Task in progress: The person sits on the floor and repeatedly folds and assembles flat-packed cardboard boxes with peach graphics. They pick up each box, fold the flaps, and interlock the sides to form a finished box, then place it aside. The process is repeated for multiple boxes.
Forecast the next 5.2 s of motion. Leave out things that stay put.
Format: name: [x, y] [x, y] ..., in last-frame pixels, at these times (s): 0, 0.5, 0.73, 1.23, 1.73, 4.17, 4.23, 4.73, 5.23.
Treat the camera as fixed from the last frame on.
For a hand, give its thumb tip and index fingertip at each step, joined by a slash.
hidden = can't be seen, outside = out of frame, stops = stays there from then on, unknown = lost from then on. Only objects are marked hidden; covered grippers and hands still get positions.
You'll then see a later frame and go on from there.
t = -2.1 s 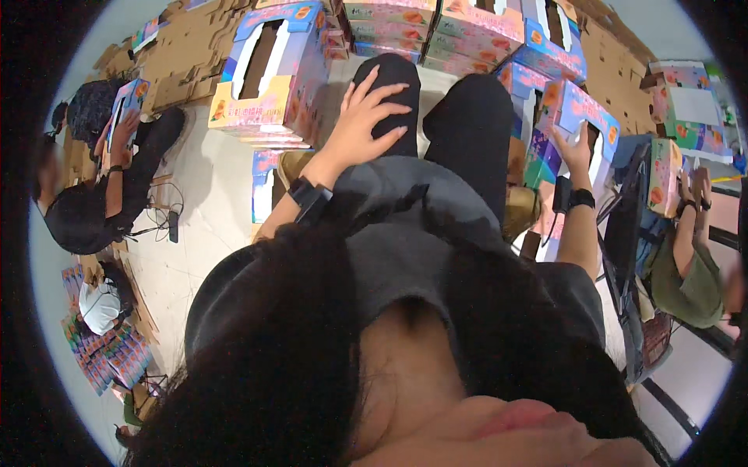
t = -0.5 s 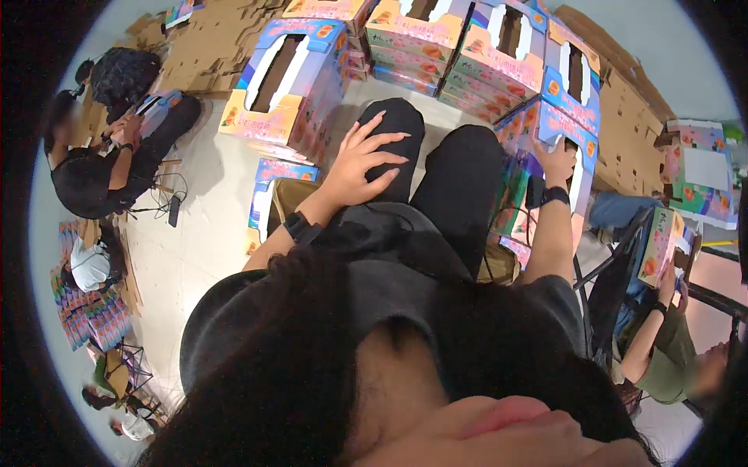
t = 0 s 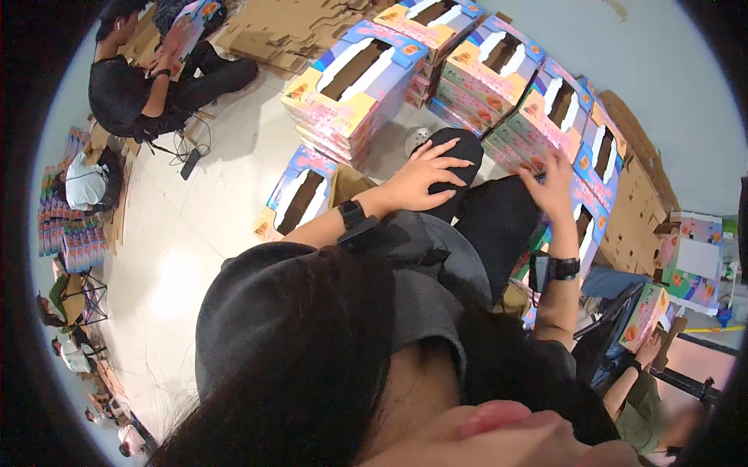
peach-print cardboard box: [191, 33] [191, 33] [191, 33] [191, 33] [191, 33] [191, 33] [191, 33] [191, 33] [334, 98]
left hand: [450, 193]/[460, 187] [379, 160]/[381, 128] [345, 150]/[333, 115] [368, 136]/[355, 96] [367, 134]/[354, 94] unknown
right hand: [524, 172]/[544, 147] [473, 179]/[484, 152] [486, 185]/[495, 163] [495, 184]/[505, 176] [492, 184]/[503, 178] unknown

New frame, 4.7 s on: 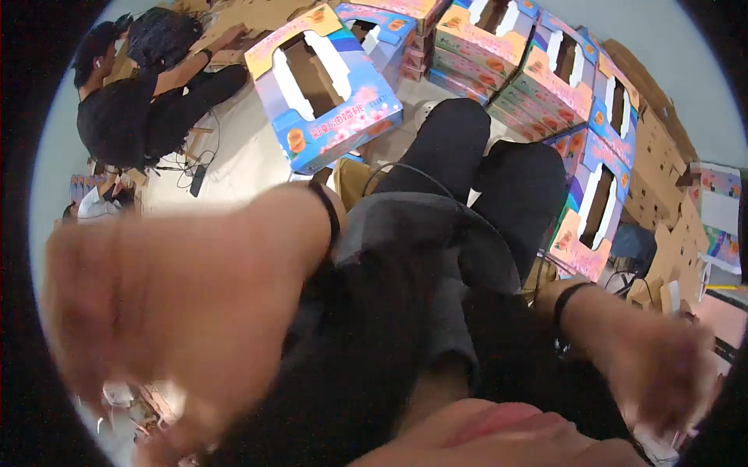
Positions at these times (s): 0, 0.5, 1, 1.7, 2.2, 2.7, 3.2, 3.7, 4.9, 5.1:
peach-print cardboard box: [323, 89] [324, 87] [323, 85] [438, 68] [601, 184] [612, 207] [618, 203] [628, 266] [453, 82] [473, 80]
right hand: [695, 272]/[704, 253] [402, 95]/[415, 77] [367, 88]/[368, 98] [516, 194]/[542, 129] [537, 264]/[545, 239] [565, 275]/[577, 241] [606, 287]/[614, 256] [623, 293]/[622, 258] [600, 207]/[607, 181] [604, 229]/[626, 183]

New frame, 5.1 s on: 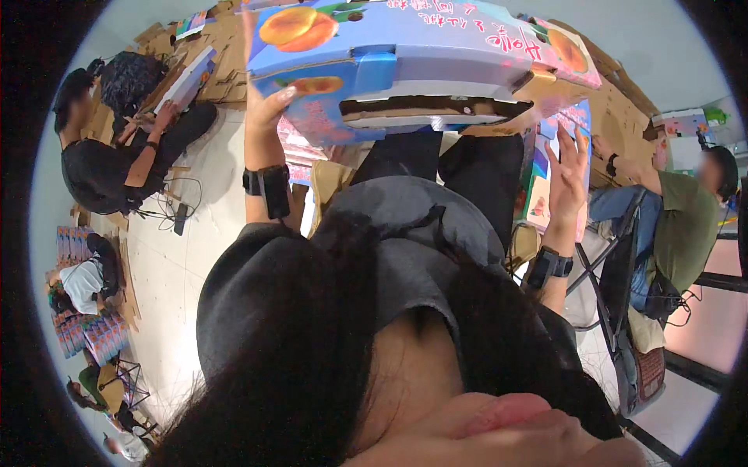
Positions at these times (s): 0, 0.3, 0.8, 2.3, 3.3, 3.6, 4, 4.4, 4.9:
peach-print cardboard box: [421, 70] [426, 75] [423, 80] [422, 84] [456, 50] [470, 72] [464, 86] [454, 93] [458, 95]
left hand: [285, 89]/[276, 45] [288, 98]/[284, 57] [302, 145]/[292, 120] [286, 133]/[262, 92] [273, 92]/[289, 66] [354, 131]/[347, 64] [370, 168]/[368, 104] [365, 172]/[362, 121] [368, 175]/[365, 122]
right hand: [566, 169]/[577, 127] [549, 125]/[561, 91] [553, 118]/[604, 39] [513, 111]/[506, 31] [527, 142]/[579, 88] [511, 152]/[527, 116] [503, 158]/[514, 125] [487, 185]/[493, 139] [522, 143]/[529, 105]

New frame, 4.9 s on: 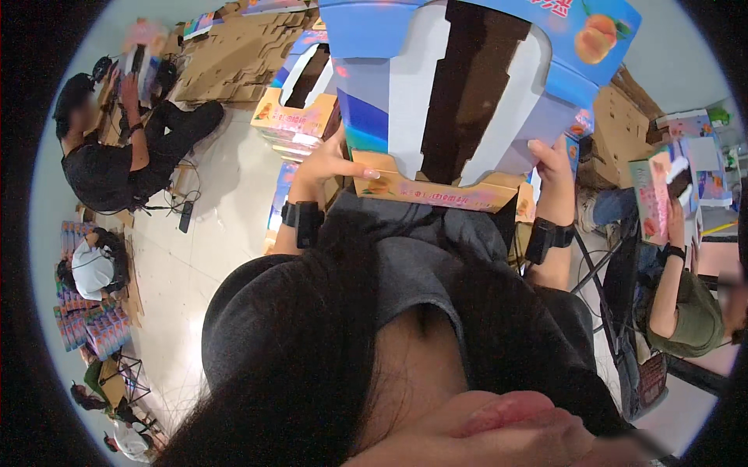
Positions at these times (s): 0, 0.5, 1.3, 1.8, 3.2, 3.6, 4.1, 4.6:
peach-print cardboard box: [462, 96] [461, 91] [566, 131] [593, 214] [559, 176] [560, 173] [560, 171] [561, 164]
left hand: [371, 175]/[370, 122] [379, 164]/[370, 115] [527, 173]/[509, 111] [569, 224]/[558, 205] [556, 186]/[546, 198] [560, 185]/[543, 194] [559, 183]/[546, 192] [543, 163]/[540, 174]
right hand: [525, 144]/[532, 106] [532, 118]/[527, 105] [618, 199]/[611, 189] [637, 272]/[625, 264] [583, 219]/[583, 212] [562, 209]/[585, 209] [563, 209]/[589, 209] [555, 196]/[589, 183]

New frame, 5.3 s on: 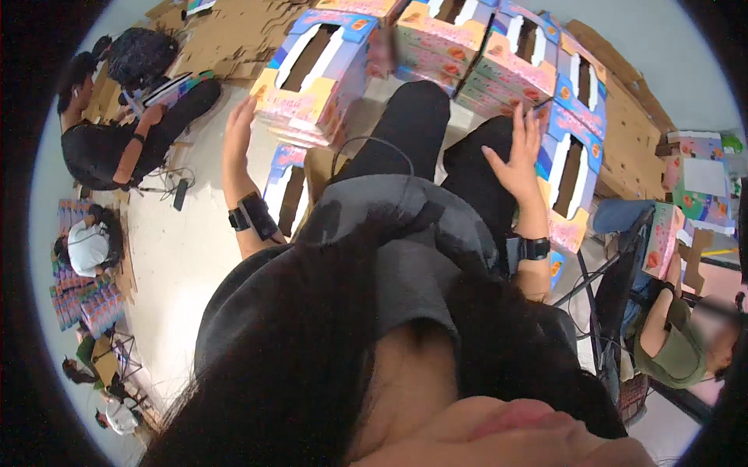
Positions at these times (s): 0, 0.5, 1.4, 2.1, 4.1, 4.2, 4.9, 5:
peach-print cardboard box: [169, 93] [169, 93] [169, 93] [169, 93] [169, 93] [169, 93] [295, 50] [295, 51]
left hand: [251, 102]/[249, 98] [307, 133]/[283, 105] [325, 116]/[305, 85] [321, 101]/[290, 79] [321, 91]/[302, 73] [299, 103]/[292, 90] [311, 83]/[309, 39] [309, 82]/[309, 41]
right hand: [488, 147]/[521, 107] [500, 147]/[506, 127] [492, 149]/[494, 133] [495, 146]/[497, 130] [494, 141]/[495, 126] [495, 142]/[495, 128] stops

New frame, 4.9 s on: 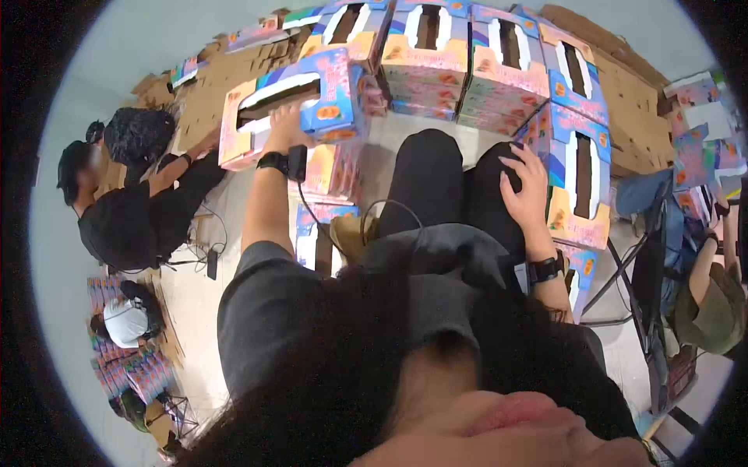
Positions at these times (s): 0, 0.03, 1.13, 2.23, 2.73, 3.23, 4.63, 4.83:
peach-print cardboard box: [290, 107] [290, 108] [462, 163] [448, 176] [437, 178] [450, 184] [566, 169] [539, 129]
left hand: [315, 143]/[300, 100] [313, 143]/[301, 101] [456, 176]/[390, 109] [497, 202]/[492, 145] [500, 216]/[496, 153] [365, 120]/[282, 52] [397, 156]/[407, 109] [359, 185]/[388, 121]
right hand: [506, 174]/[506, 160] [506, 174]/[506, 160] [473, 206]/[502, 151] [504, 186]/[484, 172] [490, 189]/[474, 182] [487, 187]/[475, 173] [649, 196]/[638, 154] [635, 174]/[625, 131]

